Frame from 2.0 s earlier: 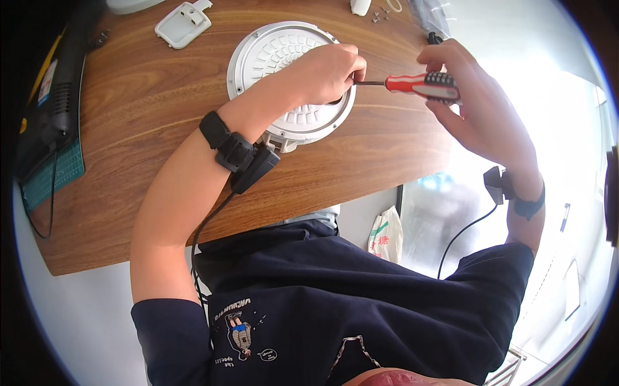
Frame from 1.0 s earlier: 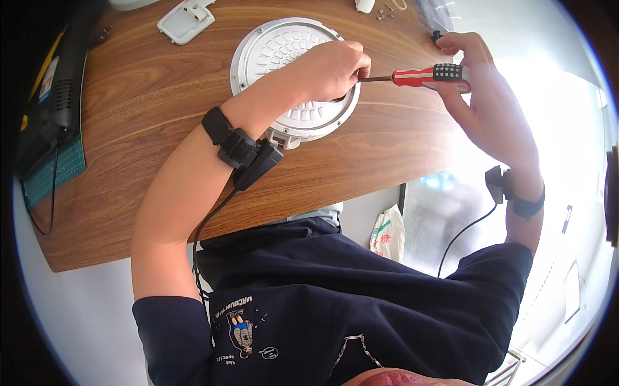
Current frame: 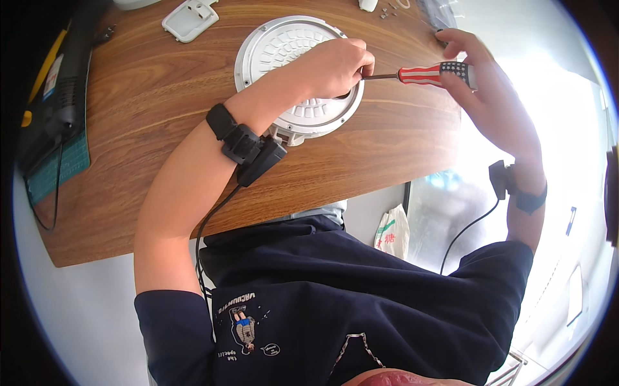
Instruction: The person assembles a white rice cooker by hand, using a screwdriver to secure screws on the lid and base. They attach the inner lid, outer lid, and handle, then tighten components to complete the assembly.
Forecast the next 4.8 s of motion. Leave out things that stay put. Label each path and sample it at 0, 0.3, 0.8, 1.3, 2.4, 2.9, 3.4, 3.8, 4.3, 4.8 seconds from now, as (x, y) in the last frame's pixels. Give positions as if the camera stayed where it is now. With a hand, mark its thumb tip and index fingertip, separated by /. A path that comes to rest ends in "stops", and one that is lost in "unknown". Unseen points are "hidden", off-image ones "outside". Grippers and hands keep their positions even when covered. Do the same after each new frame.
red and white flag-pattern screwdriver: (418, 75) (419, 79) (452, 57) (524, 48) hidden hidden (524, 54) (461, 9) (457, 11) hidden
left hand: (358, 74)/(362, 74) (357, 73)/(361, 72) (358, 75)/(362, 75) (356, 83)/(356, 80) (382, 8)/(382, 4) (388, 8)/(385, 5) outside outside outside outside
right hand: (443, 69)/(436, 38) (441, 73)/(433, 42) (508, 51)/(490, 43) (537, 56)/(531, 38) unknown

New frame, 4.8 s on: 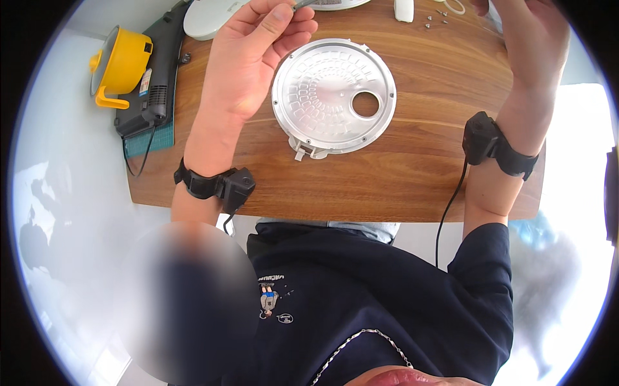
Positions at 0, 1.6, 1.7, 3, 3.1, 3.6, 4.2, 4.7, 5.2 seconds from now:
red and white flag-pattern screwdriver: hidden (284, 104) (283, 106) (272, 159) (278, 141) (285, 140) (291, 132) (277, 145) (319, 99)
left hand: (278, 14)/(284, 9) (309, 144)/(307, 131) (307, 144)/(306, 131) (310, 154)/(317, 127) (310, 156)/(318, 127) (304, 155)/(309, 136) (307, 147)/(311, 131) (306, 150)/(311, 129) (307, 145)/(308, 139)
right hand: outside (281, 117)/(249, 70) (280, 121)/(248, 74) (274, 181)/(234, 130) (275, 169)/(237, 125) (267, 159)/(230, 119) (290, 153)/(243, 102) (261, 165)/(259, 110) (310, 49)/outside

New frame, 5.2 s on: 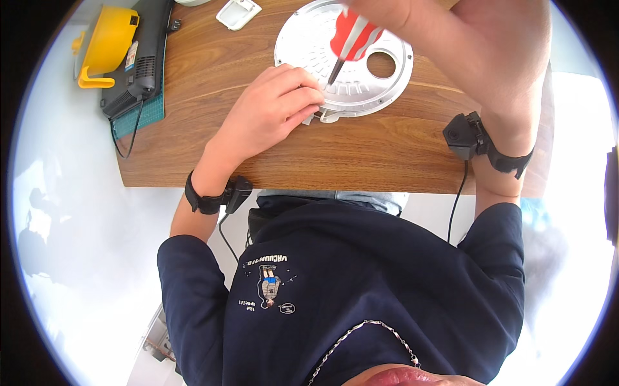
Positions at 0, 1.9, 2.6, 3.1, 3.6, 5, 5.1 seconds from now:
red and white flag-pattern screwdriver: (353, 37) hidden hidden (532, 15) (531, 15) outside outside
left hand: (313, 108)/(315, 101) (303, 106)/(312, 97) (294, 106)/(303, 99) (294, 104)/(298, 97) (288, 100)/(295, 92) (294, 85)/(302, 81) (299, 86)/(304, 80)

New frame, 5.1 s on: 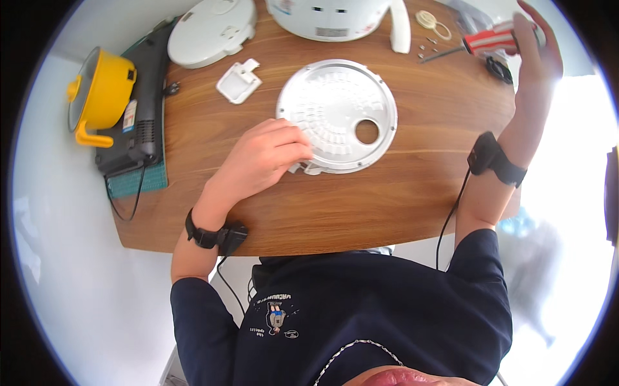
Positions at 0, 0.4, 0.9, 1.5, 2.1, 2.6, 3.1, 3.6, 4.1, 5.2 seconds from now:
red and white flag-pattern screwdriver: (481, 42) (460, 76) (436, 127) (427, 123) (421, 114) stops
small white plastic hinge cover: (238, 83) (238, 83) (238, 83) (238, 83) (238, 83) (241, 78) (241, 78) (241, 75) (251, 82) (339, 60)
left hand: (300, 160)/(305, 156) (307, 158)/(305, 153) (308, 157)/(308, 153) (307, 157)/(307, 152) (274, 109)/(271, 93) (246, 94)/(213, 68) (248, 95)/(216, 68) (249, 92)/(218, 65) (263, 102)/(232, 64) (337, 88)/(315, 30)
right hand: (518, 16)/(518, 6) (489, 30)/(461, 19) (409, 89)/(422, 85) (405, 87)/(419, 75) (411, 86)/(421, 70) (412, 107)/(418, 79) (409, 105)/(422, 78) (390, 141)/(384, 101) (372, 174)/(355, 142) (353, 66)/(354, 53)

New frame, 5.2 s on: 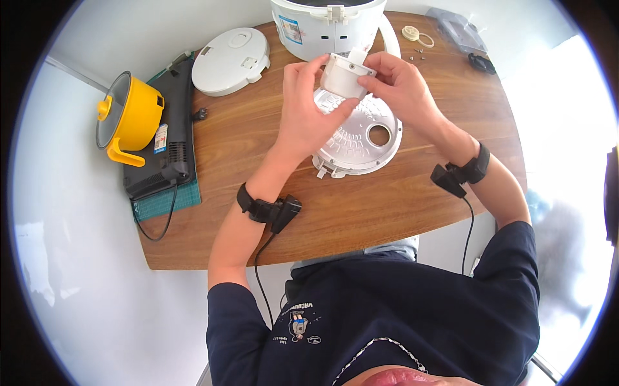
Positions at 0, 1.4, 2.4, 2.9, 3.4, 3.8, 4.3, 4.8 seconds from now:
small white plastic hinge cover: (346, 76) (334, 47) (337, 25) (335, 22) (334, 21) (334, 21) (333, 29) (330, 24)
left hand: (348, 101)/(324, 54) (325, 49)/(326, 2) (326, 35)/(327, 6) (329, 31)/(326, 8) (327, 31)/(327, 8) (326, 32)/(327, 2) (316, 41)/(318, 24) (316, 34)/(319, 22)
right hand: (358, 80)/(357, 70) (364, 53)/(362, 50) (353, 34)/(361, 16) (352, 29)/(352, 13) (350, 27)/(351, 15) (349, 28)/(353, 19) (353, 35)/(355, 31) (354, 30)/(355, 24)

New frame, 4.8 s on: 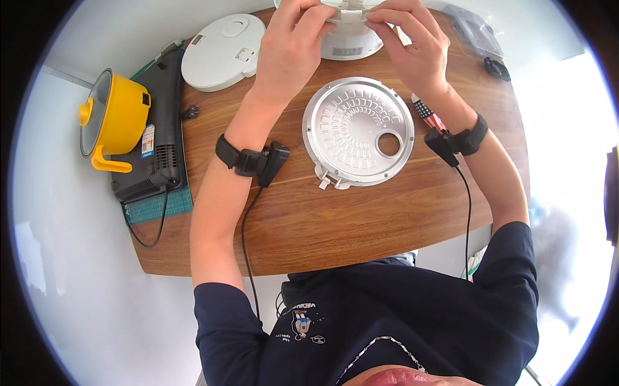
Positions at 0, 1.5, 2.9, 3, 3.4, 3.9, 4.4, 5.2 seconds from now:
round metal inner lid: (358, 131) (358, 131) (360, 129) (360, 129) (356, 130) (360, 125) (386, 101) (403, 63)
small white plastic hinge cover: (350, 16) (254, 150) (247, 147) stops
left hand: (327, 25)/(333, 11) (238, 140)/(241, 132) (331, 114)/(313, 92) (332, 113)/(314, 91) (311, 107)/(309, 88) (300, 111)/(298, 88) (303, 107)/(322, 86) (364, 145)/(375, 148)
right hand: (372, 24)/(376, 18) (393, 82)/(385, 69) (435, 146)/(421, 135) (435, 146)/(421, 135) (427, 148)/(415, 135) (424, 141)/(407, 124) (459, 124)/(442, 104) (477, 100)/(459, 80)

